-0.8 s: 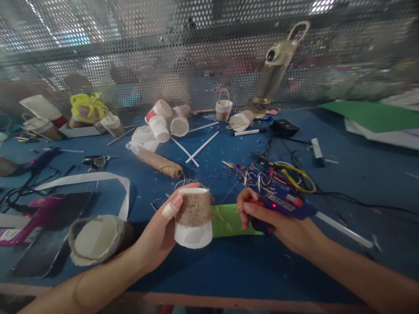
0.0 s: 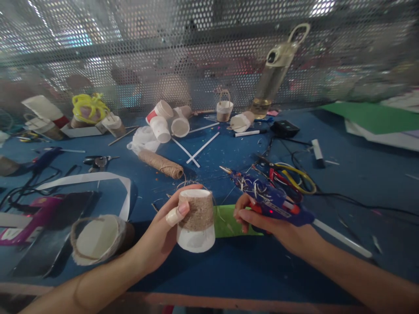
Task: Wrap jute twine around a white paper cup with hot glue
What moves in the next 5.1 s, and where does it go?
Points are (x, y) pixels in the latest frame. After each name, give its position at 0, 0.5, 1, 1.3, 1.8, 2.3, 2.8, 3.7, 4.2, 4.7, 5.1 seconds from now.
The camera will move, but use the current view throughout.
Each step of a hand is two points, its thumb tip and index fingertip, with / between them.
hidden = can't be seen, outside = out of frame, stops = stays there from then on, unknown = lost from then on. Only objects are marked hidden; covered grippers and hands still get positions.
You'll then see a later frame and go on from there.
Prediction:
right hand: (236, 210)/(240, 211) (238, 213)/(244, 211) (240, 207)/(248, 215) (245, 206)/(252, 217) (246, 209)/(253, 218) (239, 214)/(245, 217) (234, 215)/(242, 214) (235, 210)/(238, 210) (238, 209)/(239, 211) (234, 211)/(246, 209) (233, 212)/(237, 216)

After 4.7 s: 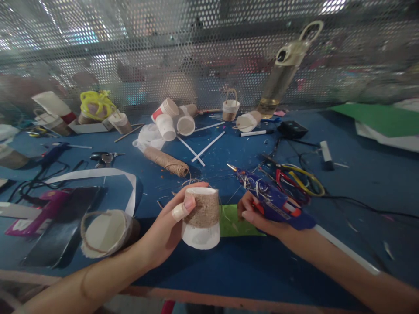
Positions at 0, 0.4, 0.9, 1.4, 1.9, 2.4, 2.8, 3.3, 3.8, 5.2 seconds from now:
twine-wrapped white paper cup: (202, 218) (204, 222) (220, 249) (232, 288) (199, 215) (193, 206) (194, 207) (197, 205) stops
blue hot glue gun: (274, 199) (274, 201) (267, 200) (267, 199) (283, 206) (283, 228) (281, 239) (277, 244) (275, 245) (273, 247)
left hand: (194, 195)/(206, 187) (197, 201)/(210, 191) (217, 249)/(231, 212) outside/(254, 267) (184, 194)/(201, 183) (178, 184)/(197, 180) (181, 184)/(198, 180) (184, 187)/(198, 184) (186, 188)/(197, 180) (187, 189)/(196, 177)
right hand: (241, 210)/(253, 209) (240, 212)/(243, 216) (241, 211)/(231, 204) (245, 209)/(242, 227) (250, 215)/(258, 217) (251, 225)/(269, 231) (255, 236)/(275, 240) (256, 243)/(274, 243) (256, 238)/(272, 242) (257, 243)/(270, 242)

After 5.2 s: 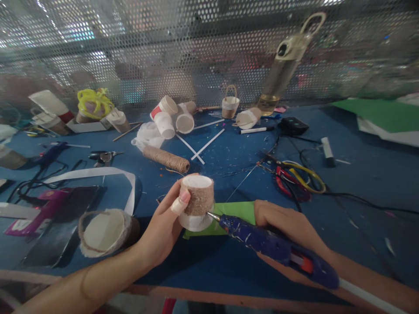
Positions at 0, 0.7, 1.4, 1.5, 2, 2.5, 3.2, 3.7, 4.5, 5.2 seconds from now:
twine-wrapped white paper cup: (197, 201) (198, 202) (198, 200) (199, 200) (196, 200) (196, 200) (221, 242) (238, 274) (208, 215) (200, 206)
blue hot glue gun: (273, 245) (271, 247) (270, 247) (269, 248) (270, 242) (269, 240) (272, 202) (275, 207) (281, 215) (298, 223)
left hand: (186, 187)/(195, 175) (194, 192)/(200, 181) (191, 190)/(198, 180) (192, 191)/(199, 180) (186, 186)/(196, 178) (189, 188)/(198, 178) (211, 229)/(226, 210) (219, 286)/(240, 232) (192, 199)/(206, 188) (197, 195)/(196, 185)
right hand: (257, 241)/(270, 239) (257, 243)/(267, 239) (262, 249)/(268, 240) (263, 250)/(267, 241) (257, 244)/(271, 239) (256, 241)/(267, 239) (243, 214)/(246, 198) unknown

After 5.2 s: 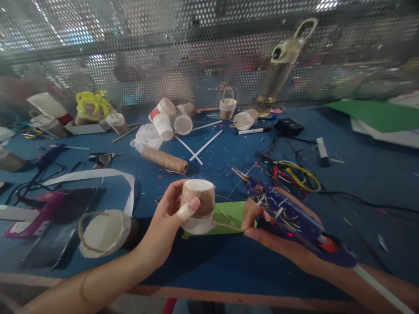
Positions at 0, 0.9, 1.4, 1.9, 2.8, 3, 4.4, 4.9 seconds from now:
twine-wrapped white paper cup: (198, 206) (200, 209) (205, 213) (209, 216) (214, 224) (212, 220) (195, 203) (191, 200)
blue hot glue gun: (293, 221) (295, 201) (282, 195) (280, 195) (266, 200) (267, 203) (270, 212) (276, 239)
left hand: (195, 195)/(194, 186) (202, 197)/(194, 186) (200, 197)/(201, 189) (200, 200)/(205, 191) (206, 218)/(209, 195) (204, 206)/(211, 192) (178, 188)/(194, 182) (175, 183)/(192, 177)
right hand: (244, 228)/(251, 223) (248, 214)/(252, 216) (242, 208)/(253, 211) (241, 207)/(249, 210) (233, 219)/(244, 207) (234, 216)/(242, 208) (237, 222)/(241, 215) (250, 234)/(263, 239)

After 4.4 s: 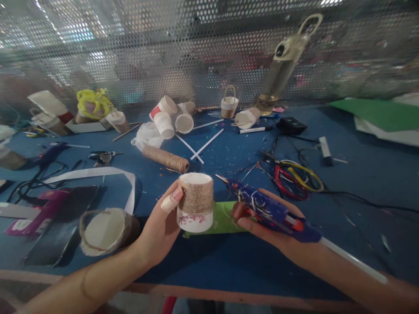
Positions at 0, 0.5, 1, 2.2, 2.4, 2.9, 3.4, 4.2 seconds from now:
blue hot glue gun: (272, 212) (278, 239) (281, 240) (274, 246) (272, 246) (272, 244) (270, 245) (273, 241)
left hand: (179, 186)/(195, 181) (176, 181)/(193, 176) (177, 185)/(191, 179) (191, 196)/(190, 183) (193, 198)/(189, 183) (192, 196)/(185, 182) (194, 199)/(186, 181) (182, 188)/(191, 176)
right hand: (238, 221)/(243, 215) (252, 233)/(264, 239) (256, 228)/(273, 238) (257, 239)/(269, 240) (254, 238)/(266, 240) (257, 233)/(270, 236) (263, 226)/(272, 235) (258, 229)/(273, 235)

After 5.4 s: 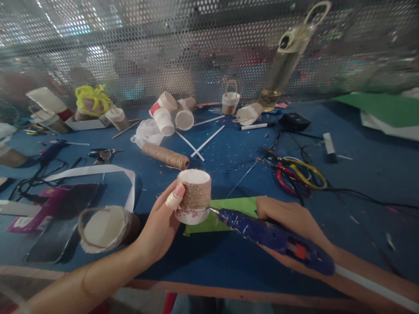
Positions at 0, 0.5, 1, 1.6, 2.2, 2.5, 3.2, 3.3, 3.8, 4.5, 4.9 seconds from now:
twine-wrapped white paper cup: (194, 196) (210, 223) (234, 274) (232, 307) (233, 298) (234, 293) (203, 205) (206, 207) (206, 202) (203, 200) (202, 203)
blue hot glue gun: (272, 236) (289, 206) (266, 211) (248, 230) (242, 235) (307, 200) (299, 197) (288, 204) (266, 208) (286, 206) (308, 208)
spool of jute twine: (166, 156) (166, 156) (165, 156) (172, 159) (174, 162) (173, 164) (175, 169) stops
left hand: (180, 184)/(193, 176) (195, 203)/(217, 198) (225, 279)/(252, 244) outside unknown
right hand: (258, 228)/(272, 232) (252, 206)/(262, 210) (243, 223)/(233, 196) (230, 249)/(225, 229) (229, 253)/(235, 239) (251, 204)/(261, 199) (255, 202)/(249, 192) (242, 215)/(237, 194) (234, 222)/(237, 202) (240, 212)/(245, 211) (250, 211)/(255, 211)

